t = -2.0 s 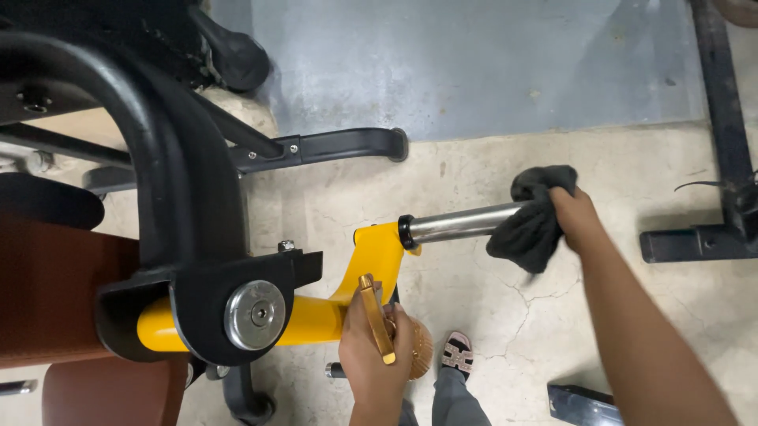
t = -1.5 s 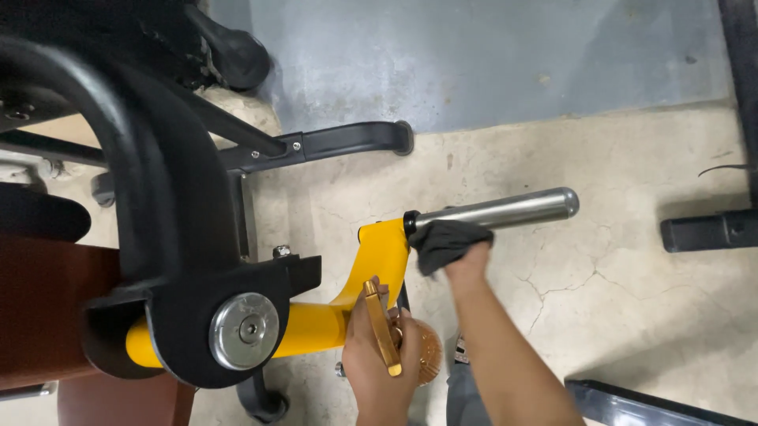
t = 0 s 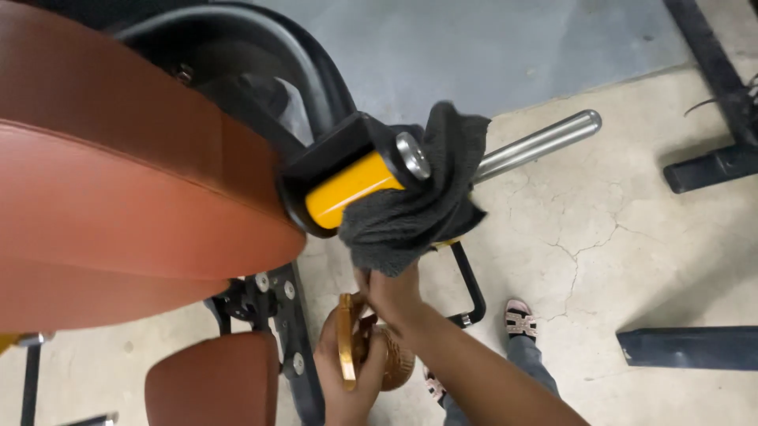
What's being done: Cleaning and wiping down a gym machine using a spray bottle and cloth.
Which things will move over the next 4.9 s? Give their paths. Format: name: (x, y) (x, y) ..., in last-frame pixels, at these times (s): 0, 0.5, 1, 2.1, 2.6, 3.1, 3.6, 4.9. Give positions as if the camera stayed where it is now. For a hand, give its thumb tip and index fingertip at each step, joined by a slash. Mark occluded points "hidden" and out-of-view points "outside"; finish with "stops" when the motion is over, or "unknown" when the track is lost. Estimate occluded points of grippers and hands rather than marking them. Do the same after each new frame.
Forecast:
amber spray bottle with gold trigger: (370, 348) (360, 350) (374, 328) (432, 336) (455, 309) (452, 302) (452, 309) (397, 364)
dark gray cloth: (417, 199) (459, 237) (428, 230) (447, 250) (472, 241) (467, 255) (468, 271) (467, 268)
left hand: (375, 333)/(358, 300) (367, 332)/(353, 298) (377, 310)/(362, 280) (435, 320)/(411, 292) (462, 297)/(443, 263) (461, 293)/(446, 270) (459, 302)/(444, 275) (402, 356)/(402, 329)
right hand: (362, 265)/(362, 249) (420, 256)/(429, 241) (386, 264)/(385, 248) (410, 283)/(409, 263) (475, 234)/(464, 230) (453, 286)/(463, 280) (454, 251)/(450, 256) (471, 285)/(473, 270)

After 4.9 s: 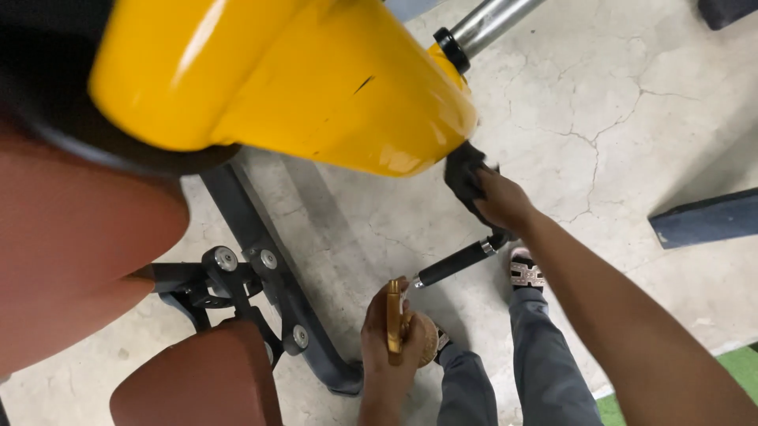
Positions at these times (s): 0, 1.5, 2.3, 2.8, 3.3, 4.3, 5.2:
amber spray bottle with gold trigger: (405, 327) (387, 344) (402, 329) (415, 313) (422, 310) outside hidden
dark gray cloth: (469, 181) (457, 237) (427, 271) (483, 217) (471, 208) (427, 343) hidden
left hand: (409, 315)/(403, 280) (394, 332)/(379, 299) (409, 320)/(389, 289) (420, 299)/(399, 271) (428, 296)/(405, 269) outside/(265, 399) unknown
right hand: (478, 201)/(477, 182) (499, 257)/(464, 247) (434, 276)/(427, 258) (505, 212)/(490, 203) (489, 243)/(468, 222) (460, 345)/(431, 300) unknown

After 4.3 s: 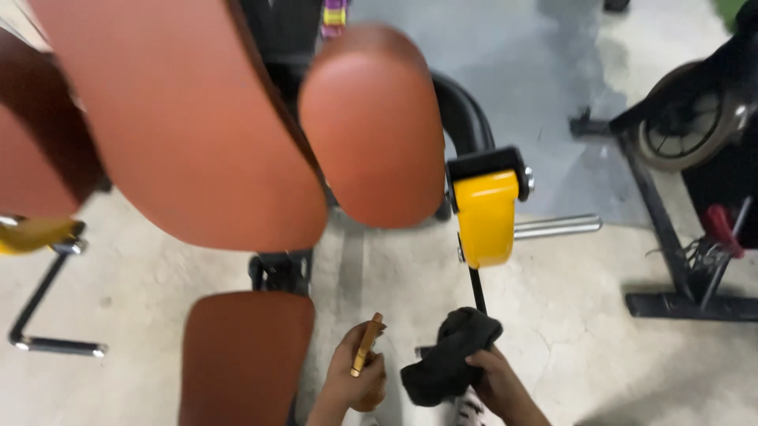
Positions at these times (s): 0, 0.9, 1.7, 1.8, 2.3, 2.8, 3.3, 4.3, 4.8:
amber spray bottle with gold trigger: (368, 361) (293, 293) (284, 188) (283, 188) (264, 131) (283, 121) stops
dark gray cloth: (450, 355) (443, 79) (333, 88) (335, 82) (389, 97) (366, 96) (431, 115) (396, 86) (457, 142)
left hand: (379, 357)/(377, 324) (325, 268)/(306, 212) (299, 164)/(266, 103) (300, 172)/(270, 105) (282, 96)/(257, 40) (306, 95)/(300, 55) (303, 89)/(300, 63) (308, 102)/(304, 70) (301, 104)/(300, 74)
right hand: (472, 356)/(459, 336) (439, 72)/(448, 36) (295, 139)/(303, 119) (296, 141)/(302, 128) (401, 75)/(414, 50) (330, 89)/(350, 29) (443, 70)/(429, 85) (392, 35)/(391, 57) (458, 98)/(440, 101)

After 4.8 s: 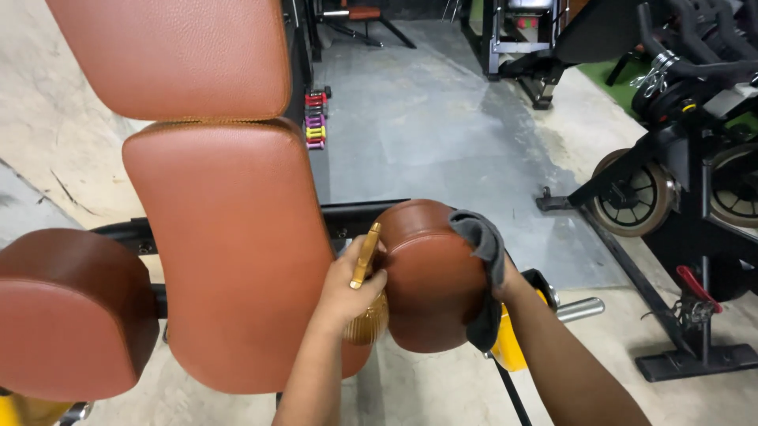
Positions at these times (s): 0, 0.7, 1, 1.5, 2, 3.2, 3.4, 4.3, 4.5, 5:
amber spray bottle with gold trigger: (365, 290) (343, 309) (315, 316) (327, 321) (377, 316) (356, 352) (375, 371) (384, 372) (381, 379) (396, 363)
dark gray cloth: (486, 266) (432, 239) (398, 233) (404, 248) (444, 238) (453, 264) (452, 292) (457, 323) (468, 335) (444, 265)
left hand: (383, 273)/(379, 249) (353, 290)/(347, 259) (326, 296)/(318, 267) (338, 302)/(332, 272) (388, 301)/(386, 269) (365, 336)/(355, 304) (383, 351)/(374, 320) (391, 351)/(376, 322) (390, 359)/(372, 331) (401, 345)/(386, 314)
right hand: (481, 233)/(463, 232) (370, 273)/(369, 234) (378, 294)/(363, 266) (369, 300)/(371, 259) (458, 207)/(446, 221) (424, 324)/(413, 303) (448, 352)/(424, 338) (411, 337)/(392, 316) (427, 370)/(408, 358) (414, 277)/(397, 246)

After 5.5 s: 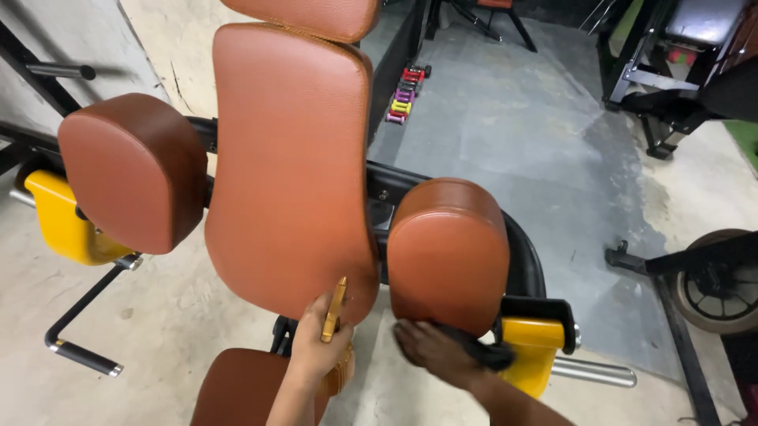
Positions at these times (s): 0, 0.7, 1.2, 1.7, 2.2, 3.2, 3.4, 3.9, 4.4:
amber spray bottle with gold trigger: (335, 337) (331, 332) (277, 331) (274, 319) (280, 313) (292, 304) (285, 297) (151, 189) (171, 61)
dark gray cloth: (467, 344) (493, 245) (494, 251) (478, 259) (483, 258) (466, 277) (444, 310) (326, 91) (274, 31)
left hand: (347, 327)/(345, 298) (347, 324)/(356, 289) (287, 333)/(302, 294) (282, 323)/(304, 292) (296, 315)/(316, 278) (314, 301)/(326, 266) (308, 294)/(320, 258) (176, 173)/(194, 138) (190, 21)/outside
right hand: (421, 359)/(398, 332) (417, 214)/(432, 198) (429, 204)/(453, 200) (428, 213)/(454, 204) (431, 230)/(445, 211) (397, 288)/(398, 271) (388, 317)/(375, 299) (336, 85)/(352, 35) (254, 15)/outside

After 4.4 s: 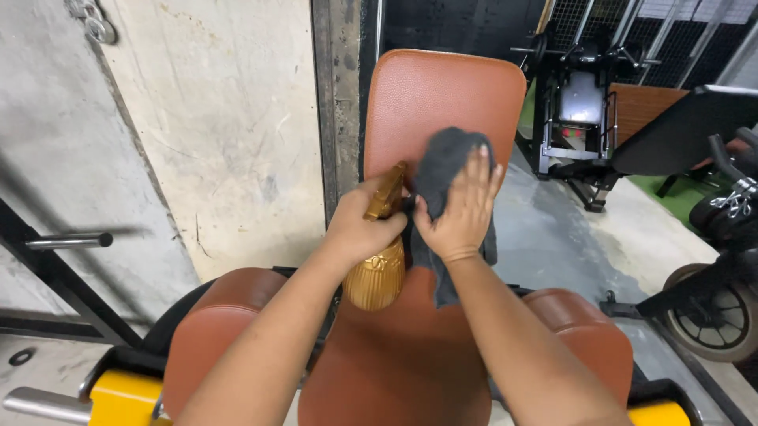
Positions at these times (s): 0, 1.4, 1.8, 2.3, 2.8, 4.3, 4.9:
amber spray bottle with gold trigger: (379, 246) (397, 271) (400, 271) (389, 269) stops
dark gray cloth: (448, 207) (421, 143) (505, 189) (413, 190) (475, 167) (487, 107) (470, 255)
left hand: (401, 215)/(400, 189) (393, 242)/(393, 219) (396, 241)/(394, 215) (387, 241)/(384, 210) (390, 244)/(392, 220) (389, 243)/(391, 221) (387, 240)/(382, 212)
right hand: (420, 196)/(460, 160) (388, 153)/(381, 106) (494, 180)/(510, 150) (388, 200)/(363, 175) (460, 166)/(464, 129) (507, 50)/(513, 36) (480, 225)/(512, 198)

